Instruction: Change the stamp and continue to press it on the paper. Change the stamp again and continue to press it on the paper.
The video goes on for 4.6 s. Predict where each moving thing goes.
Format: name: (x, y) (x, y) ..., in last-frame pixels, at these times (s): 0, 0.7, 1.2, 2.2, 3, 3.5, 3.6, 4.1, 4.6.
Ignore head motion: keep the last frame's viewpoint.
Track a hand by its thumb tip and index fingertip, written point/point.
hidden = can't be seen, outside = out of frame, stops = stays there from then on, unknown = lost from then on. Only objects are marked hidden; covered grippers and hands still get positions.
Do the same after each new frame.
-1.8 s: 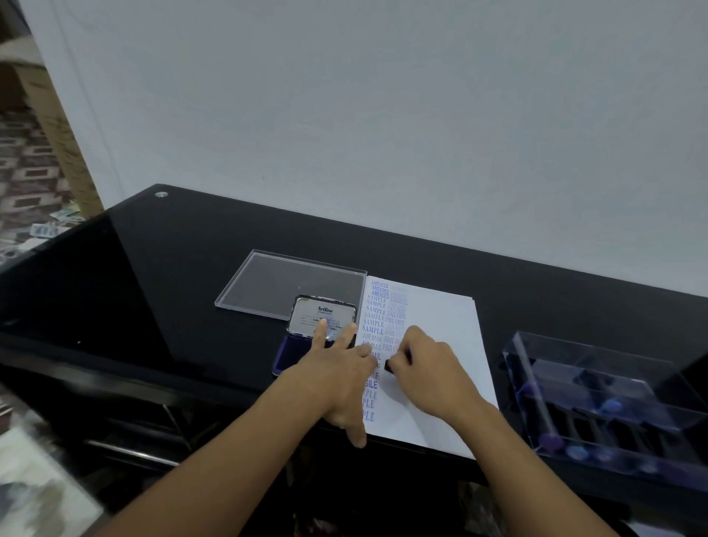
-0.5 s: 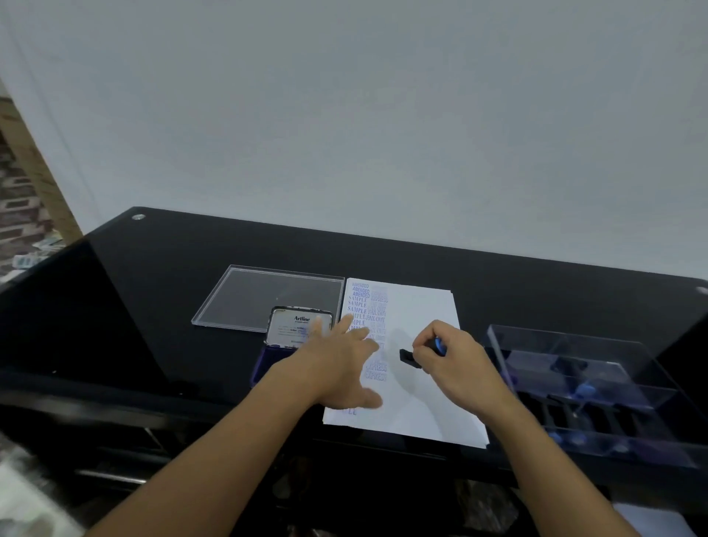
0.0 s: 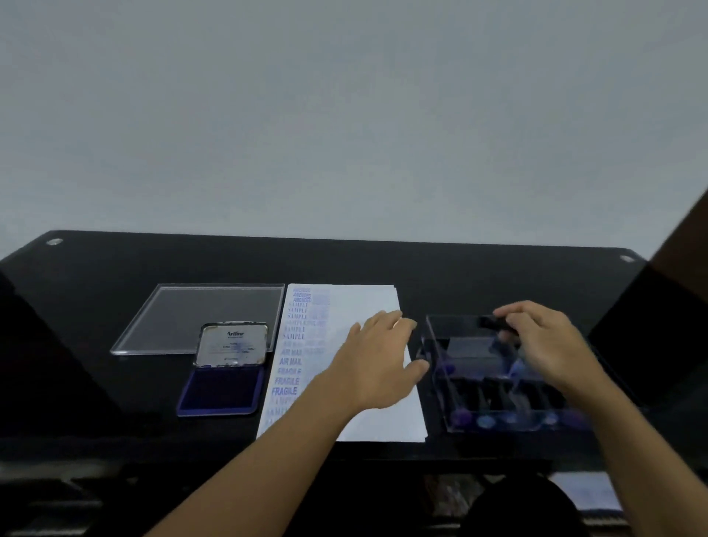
black rubber stamp with blue knob: (497, 326) (538, 341) (530, 346) (542, 361) stops
black rubber stamp with purple knob: (445, 363) hidden hidden hidden (460, 324) (368, 313) (356, 311) (316, 314) (253, 346)
left hand: (425, 356)/(413, 318) (484, 342)/(469, 318) (484, 342)/(470, 319) (422, 336)/(425, 311) (371, 340)/(374, 312) (309, 329)/(315, 299) (297, 327)/(301, 298) (238, 325)/(245, 296) (175, 363)/(177, 338)
right hand: (512, 314)/(492, 319) (549, 333)/(548, 335) (543, 340)/(539, 337) (456, 338)/(443, 345) (446, 321)/(451, 320) (375, 302)/(370, 311) (364, 303)/(356, 311) (319, 308)/(306, 315) (239, 339)/(254, 344)

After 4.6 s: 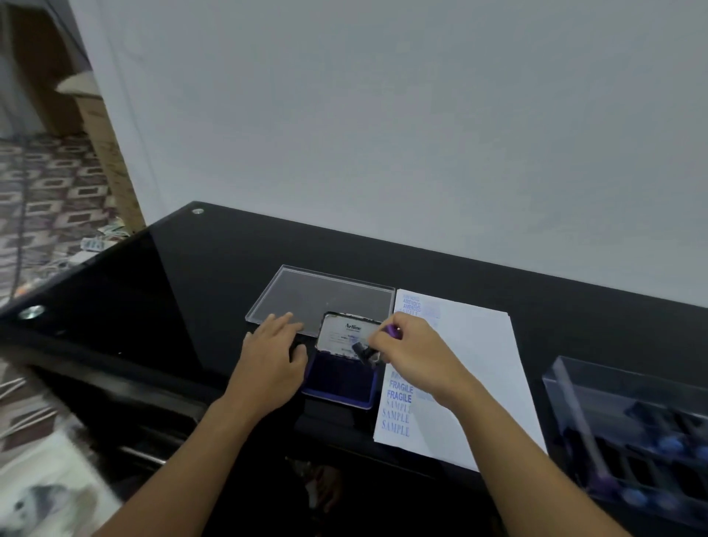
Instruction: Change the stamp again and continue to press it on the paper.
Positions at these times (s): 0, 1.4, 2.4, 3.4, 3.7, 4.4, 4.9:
black rubber stamp with purple knob: (374, 343) (318, 354) (318, 353) (317, 354) (317, 353) (318, 355) (385, 348)
left hand: (298, 342)/(300, 319) (293, 346)/(293, 319) (294, 346)/(295, 322) (293, 347)/(293, 323) (293, 346)/(294, 322) (292, 346)/(293, 319) (322, 338)/(321, 311)
right hand: (370, 334)/(380, 342) (318, 349)/(329, 347) (319, 348)/(329, 346) (319, 350)/(328, 347) (318, 349)/(327, 346) (318, 349)/(327, 348) (375, 353)/(379, 353)

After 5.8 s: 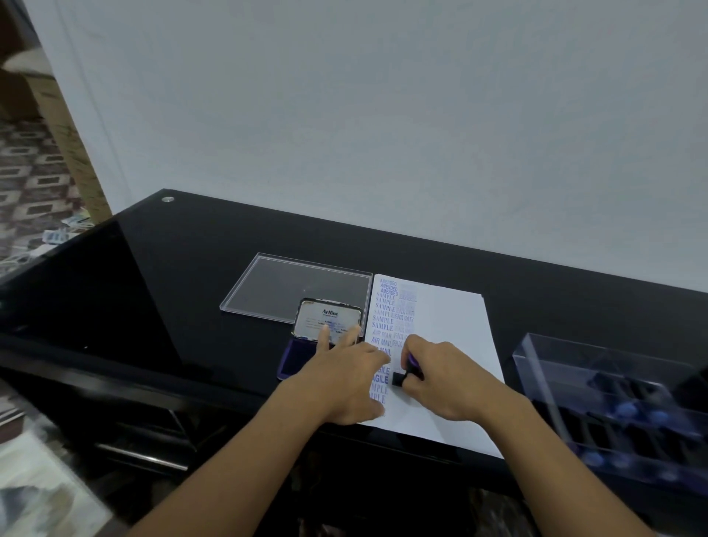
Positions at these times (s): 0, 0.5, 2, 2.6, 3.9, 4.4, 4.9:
black rubber stamp with purple knob: (406, 371) (402, 375) (400, 376) (401, 374) (436, 343) (355, 334) (309, 325)
left hand: (384, 400)/(390, 354) (382, 402)/(383, 363) (382, 407)/(382, 369) (383, 407)/(383, 374) (363, 358)/(359, 333) (272, 342)/(267, 316) (271, 338)/(262, 309)
right hand: (400, 375)/(408, 369) (398, 375)/(406, 370) (395, 373)/(407, 367) (389, 370)/(406, 363) (436, 329)/(445, 334) (339, 330)/(346, 339) (303, 325)/(309, 330)

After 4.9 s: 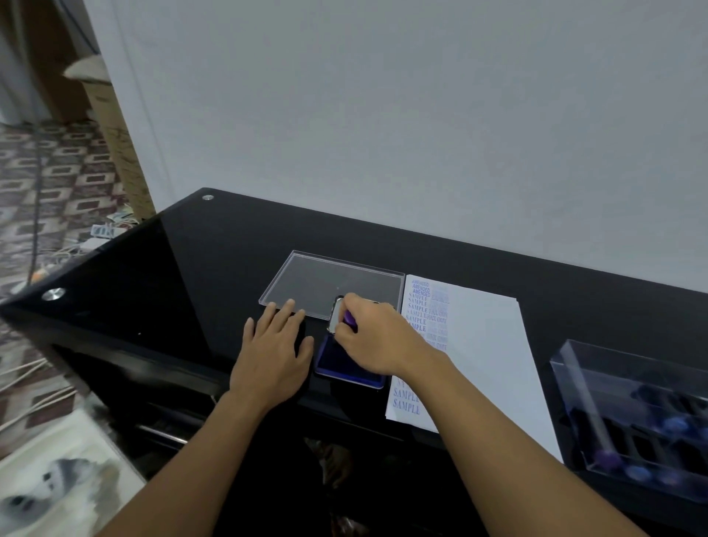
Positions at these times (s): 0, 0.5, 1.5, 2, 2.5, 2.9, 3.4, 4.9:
black rubber stamp with purple knob: (347, 322) (337, 329) (333, 339) (334, 339) (334, 339) (332, 337) (333, 338) (465, 349)
left hand: (308, 334)/(299, 305) (309, 333)/(299, 304) (309, 333)/(300, 302) (309, 333)/(300, 303) (310, 333)/(300, 302) (309, 333)/(300, 303) (309, 333)/(300, 302) (405, 356)/(406, 325)
right hand: (342, 321)/(347, 326) (329, 328)/(340, 329) (335, 340)/(341, 335) (336, 339)/(341, 333) (335, 338)/(342, 333) (332, 338)/(340, 333) (334, 338)/(340, 332) (460, 336)/(465, 345)

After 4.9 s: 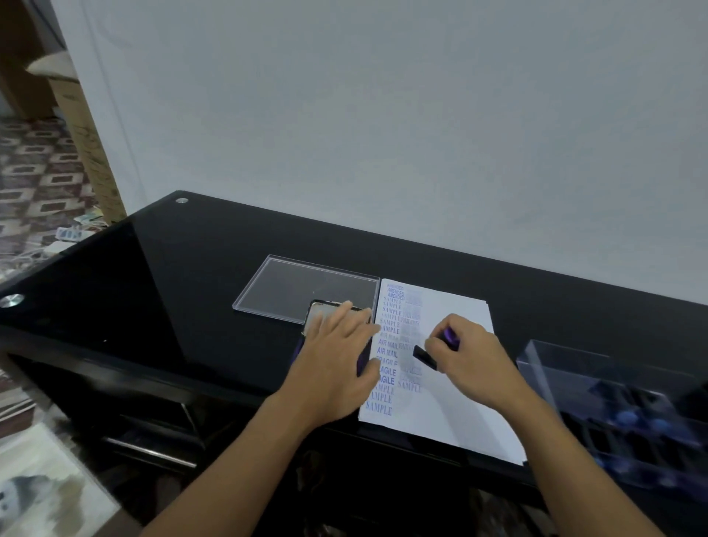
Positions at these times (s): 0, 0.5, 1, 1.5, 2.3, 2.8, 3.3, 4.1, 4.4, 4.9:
black rubber stamp with purple knob: (435, 350) (423, 374) (414, 379) stops
left hand: (377, 358)/(379, 327) (386, 391)/(394, 359) (388, 398)/(390, 363) (386, 400)/(388, 363) (386, 401)/(387, 368) stops
right hand: (430, 338)/(435, 346) (416, 364)/(427, 367) (403, 376)/(418, 377) (398, 377)/(418, 380) (397, 372)/(416, 375) (392, 374)/(414, 373) (397, 376)/(417, 377) stops

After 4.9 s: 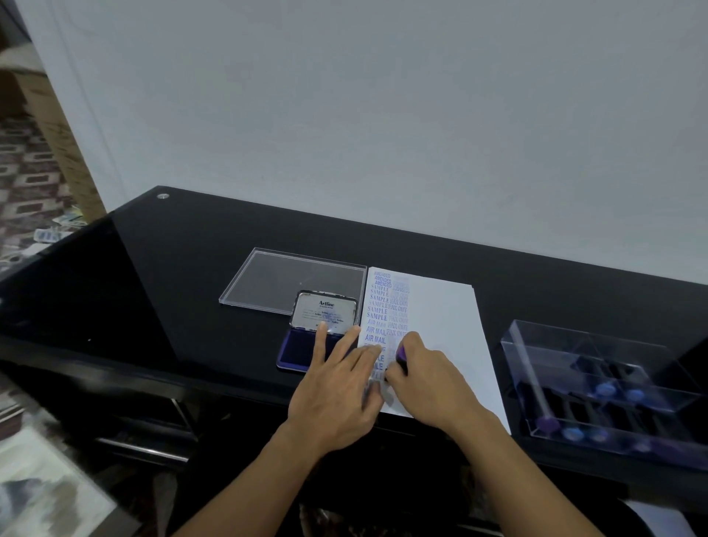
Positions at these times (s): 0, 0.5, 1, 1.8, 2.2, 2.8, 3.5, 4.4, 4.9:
black rubber stamp with purple knob: (399, 359) (436, 304) (429, 308) (334, 324) (307, 325) (292, 331) stops
left hand: (375, 386)/(373, 357) (358, 337)/(361, 310) (347, 324)/(349, 298) (259, 328)/(259, 304) (263, 330)/(256, 305) (262, 334)/(254, 311) stops
right hand: (387, 356)/(403, 360) (432, 299)/(439, 302) (425, 302)/(435, 302) (333, 328)/(330, 323) (301, 335)/(302, 329) (289, 336)/(298, 328) stops

